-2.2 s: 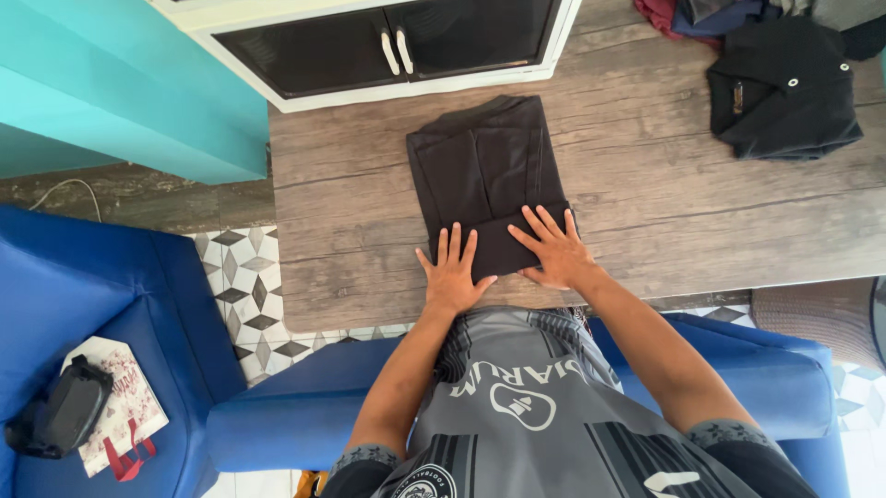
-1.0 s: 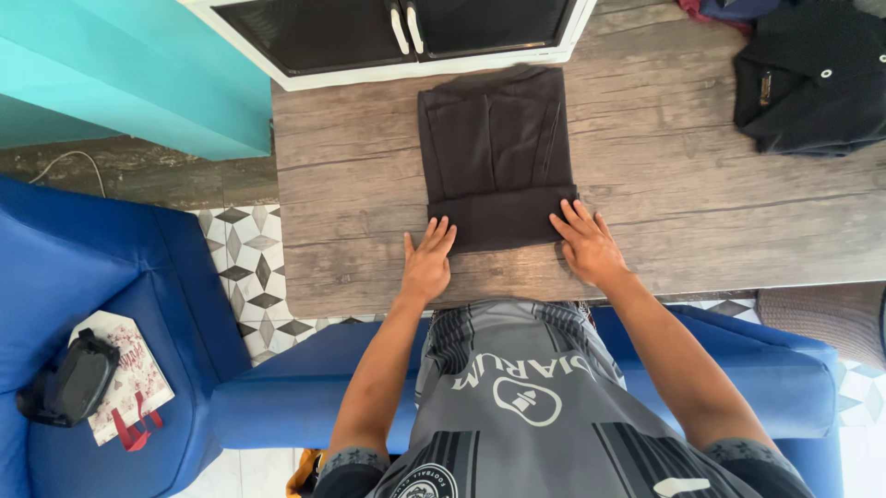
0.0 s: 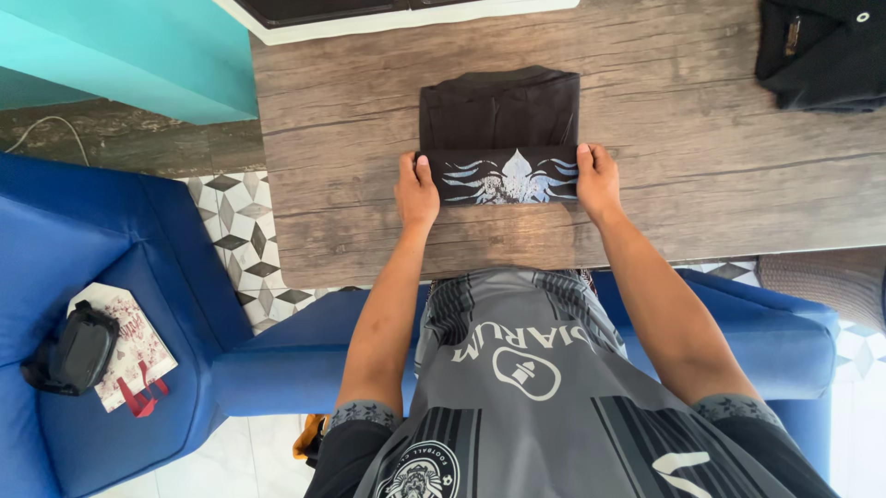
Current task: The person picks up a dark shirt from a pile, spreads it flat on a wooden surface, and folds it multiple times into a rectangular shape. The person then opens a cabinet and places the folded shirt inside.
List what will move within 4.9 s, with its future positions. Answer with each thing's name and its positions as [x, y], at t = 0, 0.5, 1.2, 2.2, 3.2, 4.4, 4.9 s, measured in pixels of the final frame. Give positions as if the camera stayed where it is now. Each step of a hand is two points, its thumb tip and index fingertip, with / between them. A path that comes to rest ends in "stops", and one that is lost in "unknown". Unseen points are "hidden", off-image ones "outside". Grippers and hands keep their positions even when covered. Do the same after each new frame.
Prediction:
dark T-shirt with DWP print: [500, 138] [501, 144] [498, 143] [501, 153] [495, 152] [502, 181] [496, 210]
left hand: [423, 158]/[419, 157] [425, 155]/[417, 159] [460, 180]/[444, 153] [428, 189]/[413, 180] [492, 201]/[479, 165] [440, 242]/[441, 228] [426, 226]/[417, 211]
right hand: [582, 145]/[576, 152] [573, 141]/[577, 148] [560, 159]/[570, 140] [583, 183]/[595, 178] [513, 204]/[520, 167] [573, 237]/[570, 225] [572, 211]/[576, 204]

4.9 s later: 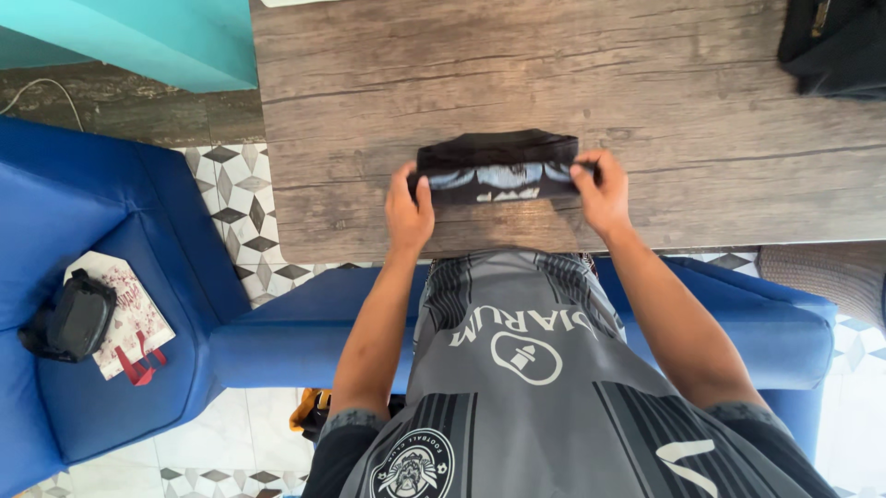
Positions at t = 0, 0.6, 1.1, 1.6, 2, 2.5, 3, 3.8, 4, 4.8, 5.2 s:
dark T-shirt with DWP print: [497, 166] [497, 161] [497, 165] [495, 162] [512, 163] [537, 163] [502, 184] [509, 208] stops
left hand: [424, 180]/[415, 165] [418, 141]/[406, 138] [443, 155]/[428, 130] [496, 163]/[490, 130] [441, 210]/[424, 179] [422, 201]/[409, 180] [451, 190]/[436, 161] [465, 231]/[454, 196] [458, 247]/[444, 215] [438, 131]/[421, 103] outside
right hand: [575, 168]/[579, 161] [568, 122]/[574, 117] [539, 144]/[542, 122] [499, 164]/[514, 119] [519, 160]/[534, 120] [532, 226]/[540, 215] [541, 190]/[544, 165] [536, 232]/[542, 195] [572, 245]/[589, 206] [520, 160]/[529, 118] [438, 9]/outside

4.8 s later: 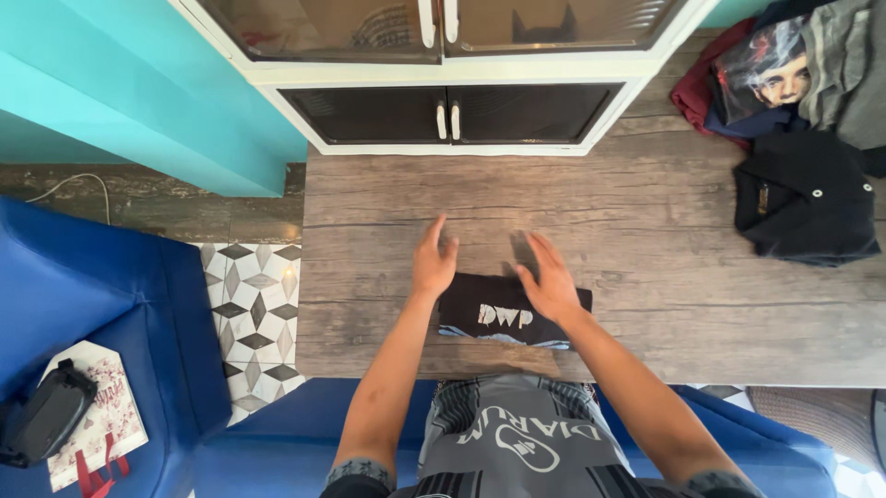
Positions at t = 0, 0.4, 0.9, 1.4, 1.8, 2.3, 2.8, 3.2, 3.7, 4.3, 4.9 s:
dark T-shirt with DWP print: [509, 311] [509, 311] [509, 311] [509, 311] [509, 311] [509, 311] [509, 311] [509, 311] [509, 311] [515, 290] [508, 288]
dark translucent cabinet door with white handle: [371, 115] [371, 115] [345, 161] [342, 169] [357, 171] [356, 171] [373, 175] [384, 185] [335, 179] [320, 162] [320, 162]
dark translucent cabinet door with white handle: [530, 113] [530, 113] [562, 163] [615, 182] [638, 191] [641, 185] [662, 186] [681, 191] [697, 183] [698, 170] [698, 170]
left hand: [455, 239]/[442, 216] [450, 130]/[433, 110] [415, 221]/[387, 209] [388, 229]/[348, 186] [395, 227]/[365, 185] [392, 226]/[362, 175] [404, 226]/[377, 178] [410, 238]/[382, 193] [323, 235]/[303, 213] [446, 293]/[422, 277] [447, 286]/[444, 282]
right hand: [523, 269]/[531, 236] [465, 151]/[464, 108] [502, 234]/[525, 226] [599, 258]/[617, 250] [628, 264]/[647, 265] [624, 256]/[646, 255] [648, 258]/[673, 249] [658, 259]/[687, 244] [696, 252]/[732, 235] [589, 316]/[605, 303] [574, 289]/[575, 288]

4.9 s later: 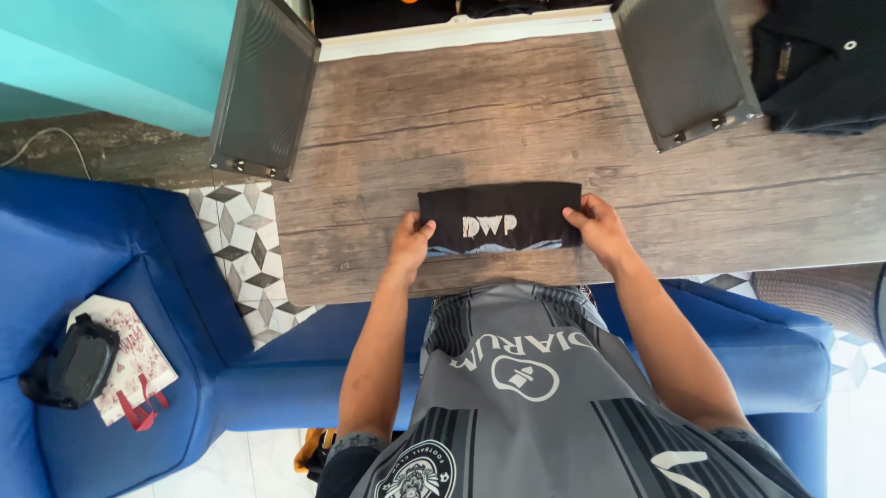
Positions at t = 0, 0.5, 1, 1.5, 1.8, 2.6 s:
dark T-shirt with DWP print: [500, 219] [464, 84] hidden hidden hidden hidden
left hand: [433, 222]/[430, 218] [381, 97]/[377, 90] outside outside [351, 1]/outside [405, 20]/outside
right hand: [567, 212]/[568, 210] [544, 81]/[547, 59] outside outside outside [452, 61]/[451, 38]

